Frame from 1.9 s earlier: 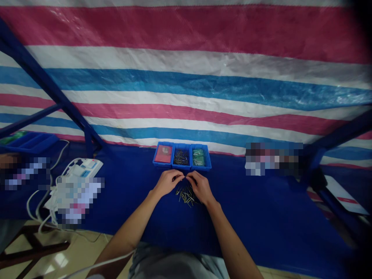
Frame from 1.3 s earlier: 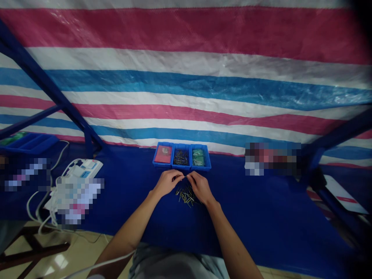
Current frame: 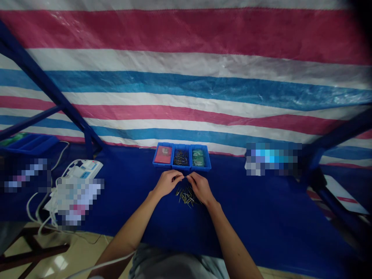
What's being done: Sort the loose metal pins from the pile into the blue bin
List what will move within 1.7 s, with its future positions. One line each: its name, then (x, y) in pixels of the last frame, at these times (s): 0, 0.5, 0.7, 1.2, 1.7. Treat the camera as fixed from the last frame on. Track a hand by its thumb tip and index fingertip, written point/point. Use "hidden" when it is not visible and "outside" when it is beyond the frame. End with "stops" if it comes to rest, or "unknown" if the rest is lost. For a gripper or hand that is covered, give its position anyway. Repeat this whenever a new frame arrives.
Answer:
right hand: (189, 176)/(188, 182) (188, 177)/(186, 178) stops

